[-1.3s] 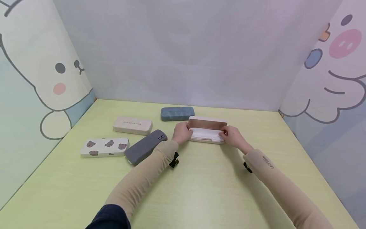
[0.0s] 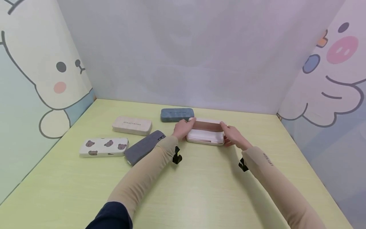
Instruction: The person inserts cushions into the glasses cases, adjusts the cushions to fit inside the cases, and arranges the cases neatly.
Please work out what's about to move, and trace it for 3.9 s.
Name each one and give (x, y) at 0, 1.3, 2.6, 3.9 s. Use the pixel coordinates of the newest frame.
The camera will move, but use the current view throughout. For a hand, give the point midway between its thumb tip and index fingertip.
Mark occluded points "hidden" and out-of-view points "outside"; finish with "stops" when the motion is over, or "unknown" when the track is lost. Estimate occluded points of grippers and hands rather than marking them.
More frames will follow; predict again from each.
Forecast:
left hand: (191, 120) (193, 126) (191, 131) (190, 135)
right hand: (224, 126) (222, 133) (221, 137) (221, 141)

